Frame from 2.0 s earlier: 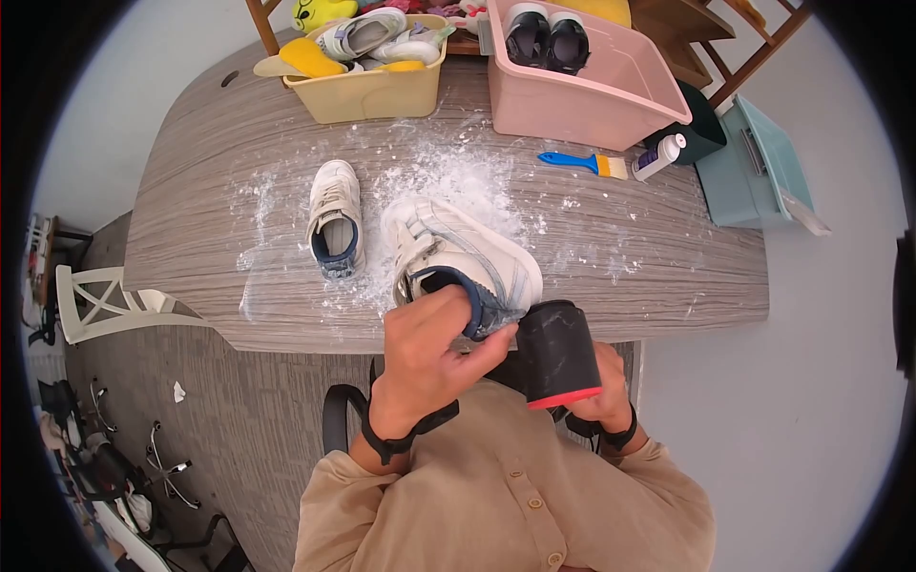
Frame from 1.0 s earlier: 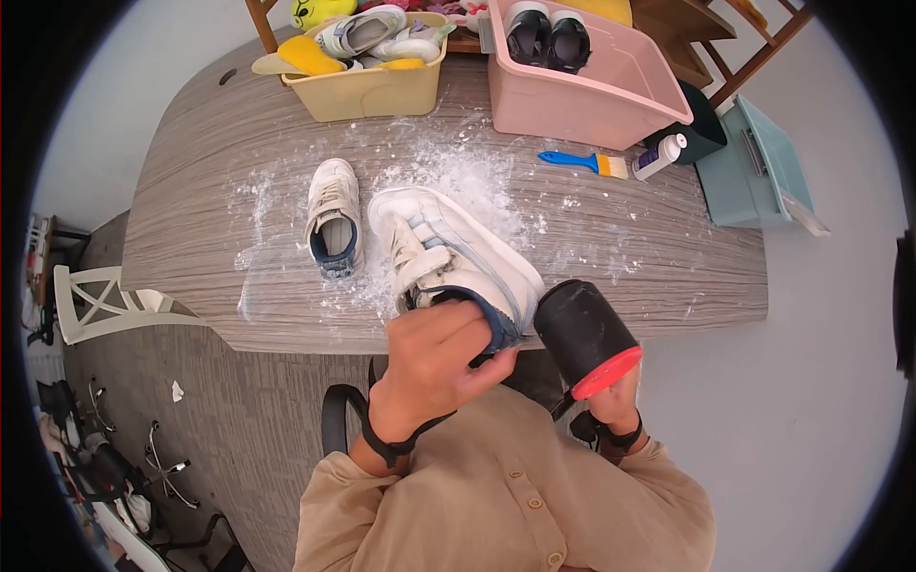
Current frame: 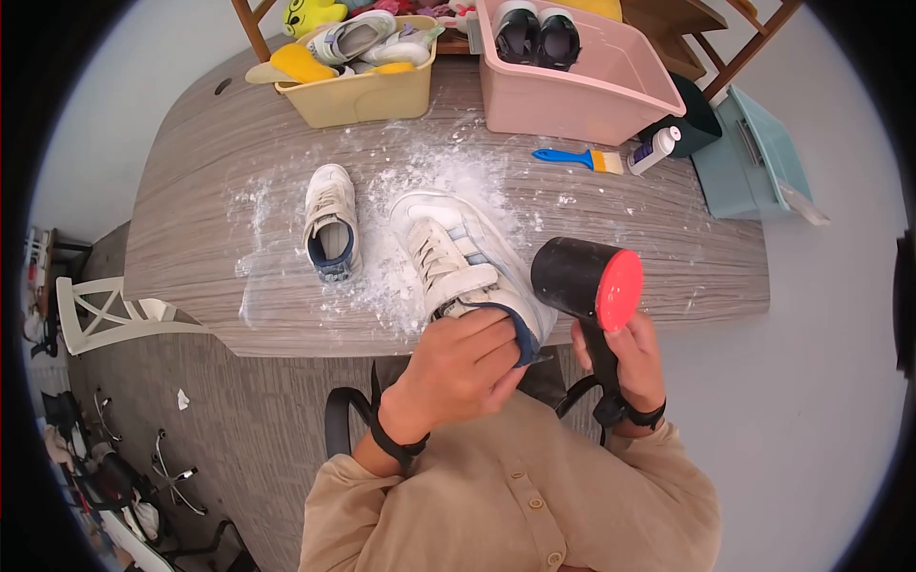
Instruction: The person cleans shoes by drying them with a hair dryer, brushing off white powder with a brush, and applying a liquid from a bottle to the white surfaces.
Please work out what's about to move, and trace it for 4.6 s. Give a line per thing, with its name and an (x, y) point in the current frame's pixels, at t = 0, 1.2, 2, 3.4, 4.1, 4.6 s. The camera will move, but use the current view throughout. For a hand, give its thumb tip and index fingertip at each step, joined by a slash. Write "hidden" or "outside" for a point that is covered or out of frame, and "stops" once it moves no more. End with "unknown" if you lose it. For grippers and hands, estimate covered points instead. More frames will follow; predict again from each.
white sneaker with blue stripes: (467, 265) (482, 219) (465, 200) (492, 219) (478, 204) (494, 210)
black and red hair dryer: (587, 286) (580, 253) (560, 330) (580, 301) (550, 337) (543, 345)
left hand: (514, 365)/(513, 355) (519, 306)/(508, 292) (496, 303)/(493, 287) (504, 321)/(511, 300) (494, 307)/(495, 288) (484, 320)/(494, 300)
right hand: (614, 320)/(583, 323) (573, 306)/(560, 275) (561, 363)/(554, 330) (572, 342)/(569, 332) (548, 367)/(544, 335) (543, 370)/(551, 333)

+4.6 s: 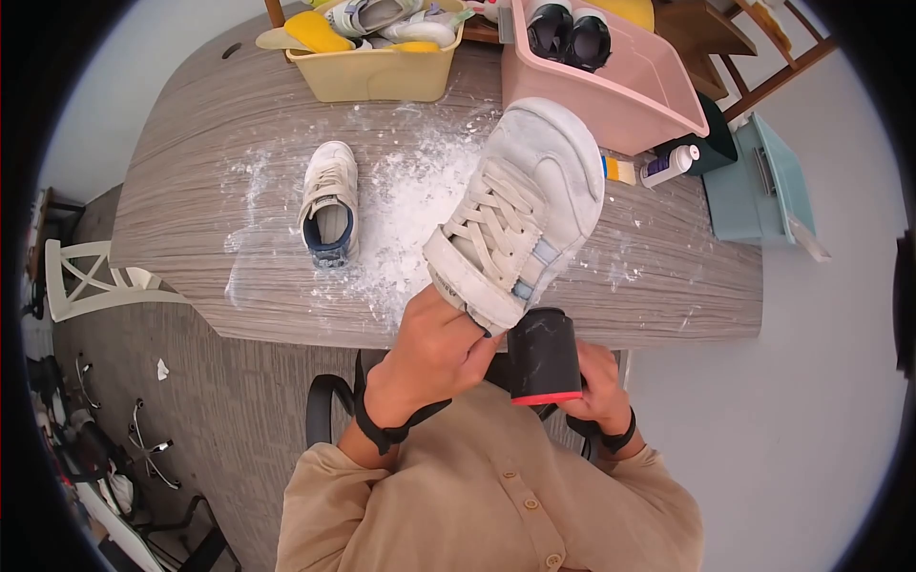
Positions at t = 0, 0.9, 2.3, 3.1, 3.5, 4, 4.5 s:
white sneaker with blue stripes: (514, 213) (515, 226) (482, 241) (494, 236) (493, 252) (502, 256) (493, 251)
black and red hair dryer: (544, 356) (561, 353) (598, 324) (555, 341) (588, 291) (614, 238) (606, 230)
left hand: (490, 328)/(505, 309) (490, 340)/(506, 320) (485, 337)/(485, 322) (488, 337)/(492, 321) (490, 345)/(483, 337) (498, 346)/(488, 342) (491, 341)/(477, 346)
right hand: (542, 382)/(554, 345) (557, 384)/(561, 344) (584, 363)/(586, 339) (564, 374)/(557, 351) (592, 331)/(575, 327) (636, 274)/(602, 274) (638, 258)/(603, 276)

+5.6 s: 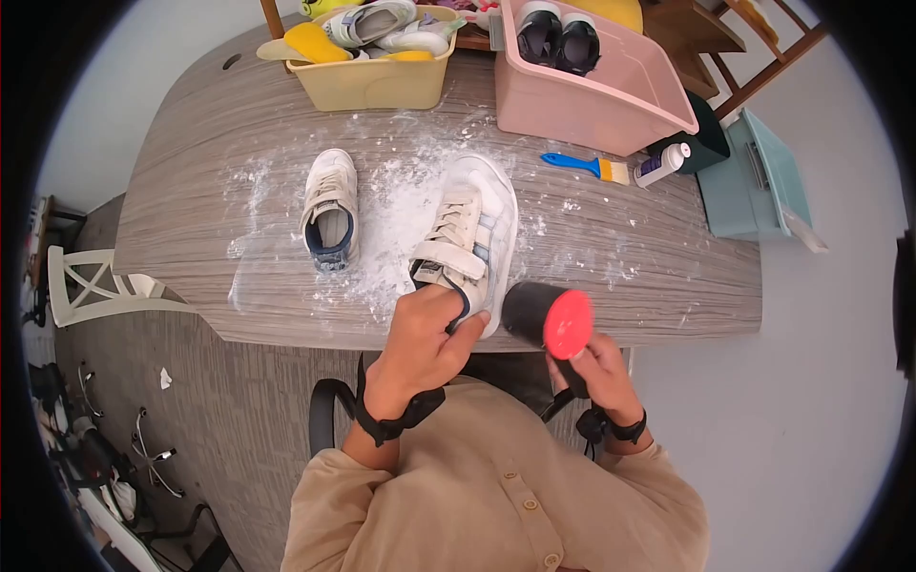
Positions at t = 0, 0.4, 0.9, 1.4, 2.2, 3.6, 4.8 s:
white sneaker with blue stripes: (467, 243) (477, 265) (465, 301) (435, 337) (450, 344) (457, 227) (454, 238)
black and red hair dryer: (548, 320) (585, 245) (574, 263) (543, 314) (568, 344) (533, 261) (531, 316)
left hand: (479, 315)/(463, 319) (486, 346)/(462, 353) (475, 378)/(462, 378) (455, 406)/(444, 402) (461, 412)/(457, 407) (473, 298)/(463, 299) (475, 312)/(468, 310)
right hand: (574, 341)/(555, 351) (607, 275)/(582, 286) (602, 293)/(574, 303) (568, 348)/(546, 357) (586, 379)/(559, 378) (556, 287)/(538, 298) (554, 347)/(532, 348)

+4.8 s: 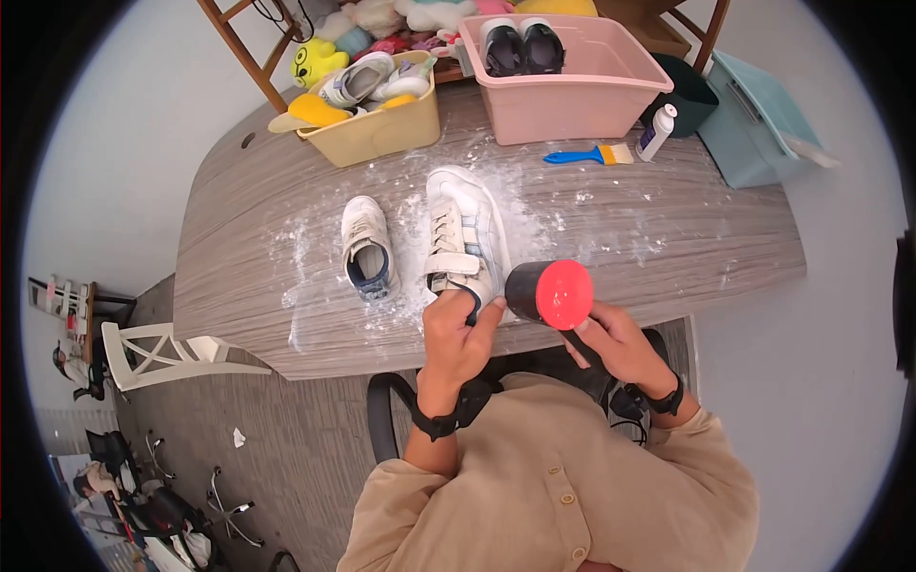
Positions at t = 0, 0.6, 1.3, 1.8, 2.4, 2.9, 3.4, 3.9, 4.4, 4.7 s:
white sneaker with blue stripes: (464, 240) (459, 195) (468, 244) (455, 258) (449, 271) (450, 279) (455, 282) stops
black and red hair dryer: (550, 295) (535, 204) (549, 272) (538, 289) (531, 304) (531, 314) (535, 324) (538, 319) (532, 303) (534, 303)
left hand: (497, 301)/(491, 301) (490, 253)/(480, 256) (501, 301)/(489, 308) (491, 312)/(479, 316) (485, 321)/(469, 331) (485, 329)/(475, 331) (488, 332)/(471, 341) (492, 333)/(474, 344) (489, 325)/(467, 338) (490, 321)/(468, 334)
right hand: (576, 318)/(560, 326) (558, 219)/(544, 237) (571, 298)/(558, 309) (564, 315)/(546, 325) (556, 328)/(542, 339) (556, 342)/(541, 349) (556, 352)/(543, 354) (560, 348)/(546, 355) (554, 327)/(544, 342) (555, 329)/(544, 343)

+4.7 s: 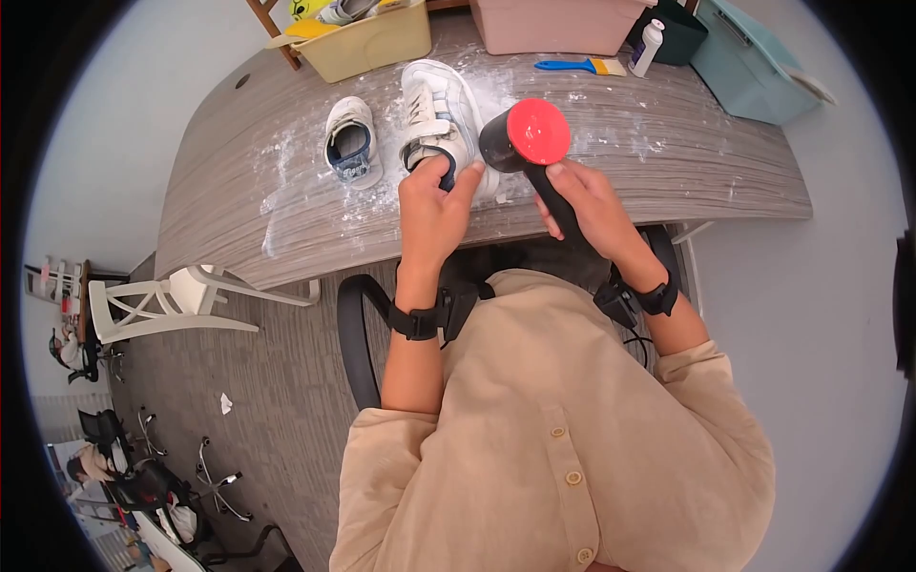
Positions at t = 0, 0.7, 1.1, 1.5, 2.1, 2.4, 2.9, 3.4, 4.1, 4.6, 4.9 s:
white sneaker with blue stripes: (439, 119) (444, 122) (451, 123) (456, 124) (465, 123) (464, 124) (468, 124) (464, 118) (462, 108) (462, 63) (458, 44)
black and red hair dryer: (525, 139) (534, 153) (536, 137) (539, 121) (532, 83) (529, 84) (532, 92) (540, 99) (531, 87) (530, 47) (521, 30)
left hand: (476, 166)/(452, 187) (478, 167)/(454, 193) (489, 173)/(464, 193) (490, 171)/(465, 192) (495, 163)/(471, 186) (492, 160)/(472, 185) (496, 158)/(480, 180) (494, 154)/(473, 180) (495, 146)/(470, 171) (491, 99)/(469, 118) (484, 75)/(463, 94)
right hand: (552, 165)/(541, 193) (561, 179)/(547, 206) (564, 164)/(550, 198) (564, 146)/(548, 183) (555, 104)/(529, 128) (553, 106)/(528, 128) (555, 113)/(536, 139) (565, 123)/(545, 146) (556, 110)/(537, 135) (556, 64)/(545, 94) (547, 42)/(536, 70)

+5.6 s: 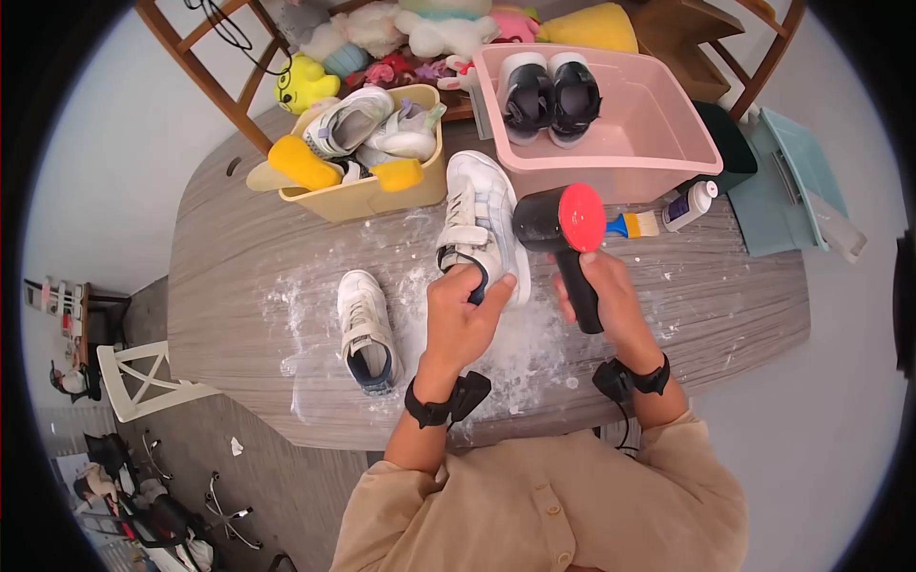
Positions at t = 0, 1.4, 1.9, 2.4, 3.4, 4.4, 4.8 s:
white sneaker with blue stripes: (481, 223) (461, 245) (460, 253) (455, 251) (428, 250) (423, 261) (430, 270)
black and red hair dryer: (558, 222) (534, 256) (531, 257) (530, 257) (523, 286) (518, 267) (517, 279)
left hand: (507, 278)/(484, 295) (489, 297)/(480, 305) (485, 301)/(479, 305) (489, 302)/(478, 310) (477, 297)/(468, 311) (474, 308)/(464, 326) (477, 313)/(465, 336)
right hand: (588, 246)/(564, 274) (558, 282)/(545, 304) (556, 281)/(546, 306) (559, 277)/(542, 301) (548, 313)/(531, 326) (543, 292)/(522, 309) (543, 308)/(524, 324)

